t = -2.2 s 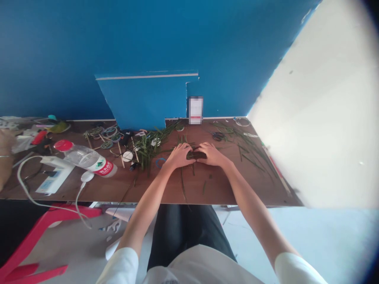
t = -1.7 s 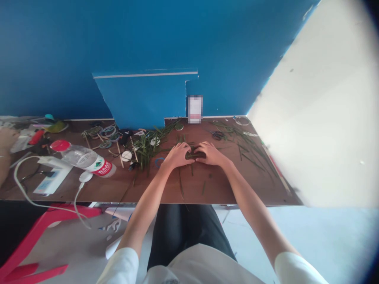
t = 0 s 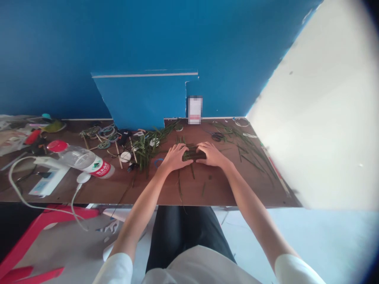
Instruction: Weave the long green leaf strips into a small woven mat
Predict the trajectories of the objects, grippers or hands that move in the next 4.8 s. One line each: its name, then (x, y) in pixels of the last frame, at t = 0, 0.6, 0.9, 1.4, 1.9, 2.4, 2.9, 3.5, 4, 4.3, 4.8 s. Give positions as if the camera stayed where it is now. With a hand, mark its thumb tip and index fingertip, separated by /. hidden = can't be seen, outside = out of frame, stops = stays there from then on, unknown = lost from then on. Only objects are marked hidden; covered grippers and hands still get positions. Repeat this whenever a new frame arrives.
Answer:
left hand: (192, 161)/(189, 151) (191, 158)/(190, 155) (183, 153)/(186, 152) (186, 153)/(187, 154) (187, 152)/(187, 153) (186, 153)/(186, 153) (186, 152)/(187, 153) (187, 152)/(189, 152) (182, 147)/(187, 143) (179, 144)/(190, 139) (184, 143)/(192, 140)
right hand: (196, 161)/(197, 153) (196, 162)/(197, 153) (198, 153)/(198, 152) (201, 152)/(198, 152) (202, 155)/(190, 153) (199, 152)/(198, 152) (199, 151)/(197, 151) (197, 150)/(195, 149) (201, 150)/(199, 149) (200, 151)/(200, 152) (200, 148)/(200, 149)

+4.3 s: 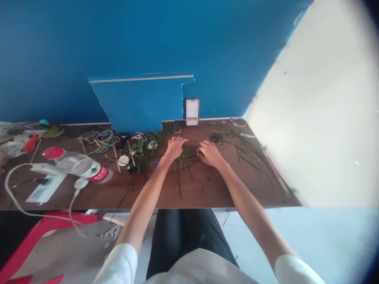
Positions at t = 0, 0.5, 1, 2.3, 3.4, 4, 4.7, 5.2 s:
left hand: (177, 147)/(188, 141) (182, 146)/(190, 142) (186, 147)/(190, 142) (182, 148)/(180, 140) (188, 157)/(190, 156) (186, 160)/(190, 157) (170, 172)/(172, 165) (168, 168)/(171, 166)
right hand: (199, 153)/(199, 154) (198, 150)/(198, 151) (194, 146)/(192, 144) (195, 152)/(190, 145) (198, 153)/(195, 153) (199, 156)/(195, 156) (193, 165)/(195, 167) (194, 165)/(196, 167)

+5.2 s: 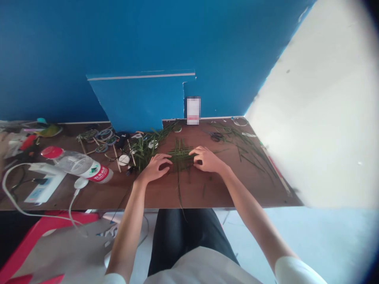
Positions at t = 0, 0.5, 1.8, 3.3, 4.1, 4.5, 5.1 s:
left hand: (169, 168)/(172, 165) (171, 168)/(170, 167) (172, 166)/(172, 164) (172, 164)/(175, 163) (172, 164)/(178, 161) (172, 164)/(177, 162) (171, 163)/(180, 160)
right hand: (195, 165)/(197, 167) (195, 165)/(198, 166) (192, 163)/(191, 162) (191, 162)/(190, 161) (191, 161)/(186, 160) (192, 162)/(185, 162) (193, 159)/(187, 152)

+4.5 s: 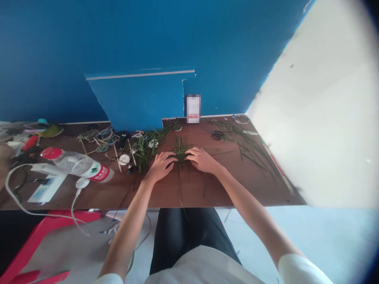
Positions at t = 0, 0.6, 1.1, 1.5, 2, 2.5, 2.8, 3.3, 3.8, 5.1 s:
left hand: (173, 163)/(178, 161) (172, 163)/(181, 159) (189, 162)/(191, 150) (191, 165)/(191, 150) (190, 160)/(189, 147) (184, 148)/(186, 149) (186, 148)/(186, 150) (187, 148)/(186, 150) (186, 147)/(186, 149) (183, 147)/(187, 144)
right hand: (192, 161)/(185, 161) (194, 158)/(187, 151) (199, 152)/(195, 152) (197, 154)/(194, 154) (199, 153)/(194, 152) (201, 152)/(193, 151) (197, 155)/(188, 154) (196, 155)/(188, 154) (196, 155)/(189, 154) (202, 152)/(195, 152)

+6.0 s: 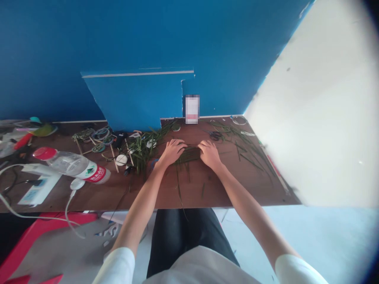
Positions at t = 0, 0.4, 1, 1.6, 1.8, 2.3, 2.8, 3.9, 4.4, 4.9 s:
left hand: (184, 149)/(187, 147) (186, 152)/(188, 148) (181, 145)/(182, 146) (183, 144)/(184, 145) (182, 144)/(182, 144) (180, 144)/(180, 144) (180, 144)/(180, 144) (181, 145)/(182, 146) (191, 158)/(190, 140) (191, 164)/(187, 141)
right hand: (203, 151)/(197, 149) (201, 151)/(196, 149) (196, 151)/(192, 148) (191, 154)/(186, 150) (191, 154)/(187, 149) (191, 154)/(188, 149) (191, 154)/(188, 150) (189, 152)/(187, 147) (193, 151)/(189, 144) (193, 152)/(187, 146)

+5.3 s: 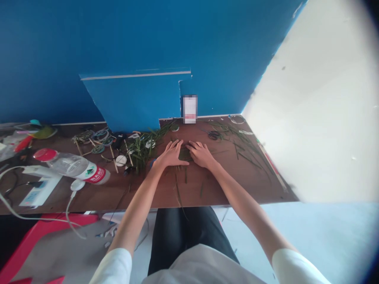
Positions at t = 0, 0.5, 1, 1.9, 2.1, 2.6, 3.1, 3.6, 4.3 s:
left hand: (188, 163)/(184, 141) (187, 164)/(181, 142) (182, 155)/(186, 152) (182, 162)/(186, 157) (181, 162)/(185, 157) (183, 158)/(185, 157) (183, 163)/(185, 161) (187, 162)/(183, 141) (171, 164)/(171, 152)

